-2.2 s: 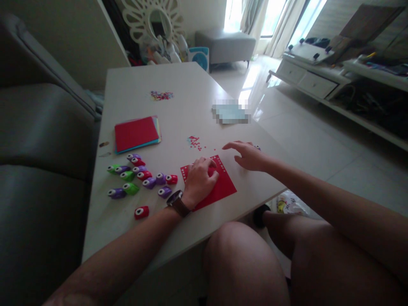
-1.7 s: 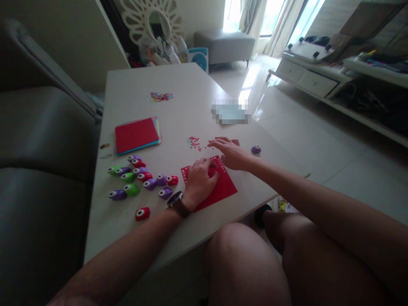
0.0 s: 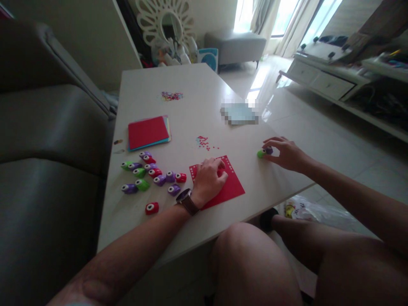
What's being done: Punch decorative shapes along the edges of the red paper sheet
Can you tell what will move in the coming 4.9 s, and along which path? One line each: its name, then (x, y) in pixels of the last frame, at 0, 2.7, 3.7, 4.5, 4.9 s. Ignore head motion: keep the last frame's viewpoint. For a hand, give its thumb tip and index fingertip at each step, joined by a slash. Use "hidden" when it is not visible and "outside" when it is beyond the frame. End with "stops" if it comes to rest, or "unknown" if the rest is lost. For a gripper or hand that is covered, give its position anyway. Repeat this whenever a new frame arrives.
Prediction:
purple craft punch: (174, 190) (197, 159) (242, 168) (240, 170) (239, 171)
right hand: (263, 154)/(262, 151) (198, 163)/(193, 162) (242, 170)/(240, 169) (240, 173)/(237, 171) (240, 174)/(236, 173)

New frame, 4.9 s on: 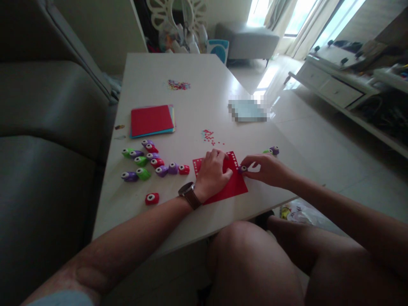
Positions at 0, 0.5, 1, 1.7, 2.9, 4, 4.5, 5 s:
purple craft punch: (244, 169) (242, 169) (241, 170) (240, 169) (260, 157) hidden hidden hidden
left hand: (227, 168)/(228, 161) (228, 169)/(229, 163) (229, 169)/(229, 165) (237, 165)/(227, 165) (230, 165)/(227, 164) (230, 168)/(227, 165) stops
right hand: (244, 173)/(241, 171) (241, 172)/(238, 169) (237, 169)/(238, 169) (235, 170)/(239, 168) (258, 158)/(258, 157) (246, 162)/(237, 159) (250, 165)/(242, 163) (254, 168)/(242, 165)

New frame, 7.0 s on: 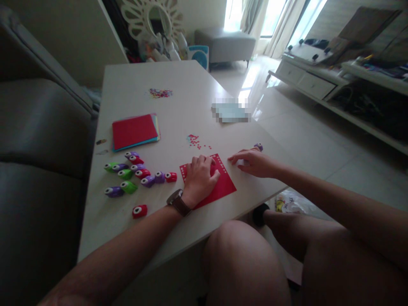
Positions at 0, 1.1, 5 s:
left hand: (216, 170)/(214, 167) (216, 171)/(214, 167) (226, 177)/(227, 174)
right hand: (240, 166)/(231, 166) (240, 166)/(231, 167) (181, 199)/(176, 193)

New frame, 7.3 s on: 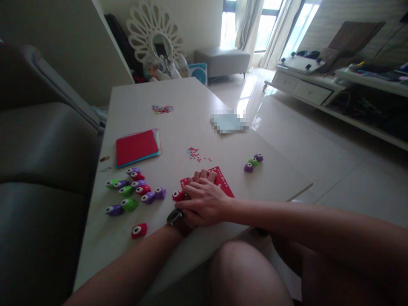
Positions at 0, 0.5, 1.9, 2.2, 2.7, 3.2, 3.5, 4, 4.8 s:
red craft punch: (178, 196) (178, 196) (178, 196) (177, 184) (231, 171) (236, 176) (236, 175) (234, 181) (233, 183)
left hand: (186, 207)/(190, 199) (185, 209)/(200, 195) (186, 210)/(206, 189) (205, 180)/(213, 172) (216, 184)/(214, 176) stops
right hand: (182, 214)/(176, 207) (182, 214)/(177, 208) (182, 214)/(177, 207) (182, 197)/(174, 197) (230, 178)/(229, 179) (238, 184)/(236, 185) (240, 180)/(237, 176) (237, 184)/(234, 183) (236, 187)/(233, 185)

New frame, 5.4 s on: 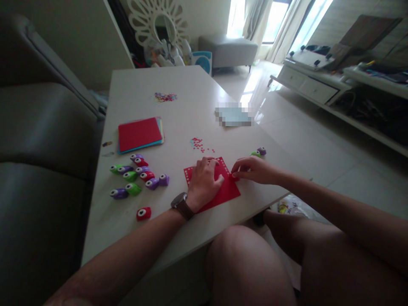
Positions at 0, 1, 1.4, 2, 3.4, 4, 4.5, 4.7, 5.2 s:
red craft punch: (235, 175) (233, 174) (232, 173) (233, 173) (233, 172) (232, 173) (234, 173) (239, 166) (249, 164)
left hand: (220, 175)/(220, 166) (224, 174)/(222, 171) (232, 173)/(222, 170) (231, 171)/(223, 166) (233, 171)/(224, 163) (232, 171)/(225, 164) (223, 169)/(223, 166) (221, 172)/(222, 167) (222, 175)/(222, 167)
right hand: (233, 175)/(232, 177) (231, 176)/(230, 177) (228, 177)/(230, 176) (235, 175)/(234, 174) (232, 176)/(232, 175) (234, 176)/(233, 175) (235, 179)/(230, 173) (238, 171)/(235, 169) (248, 167)/(242, 164)

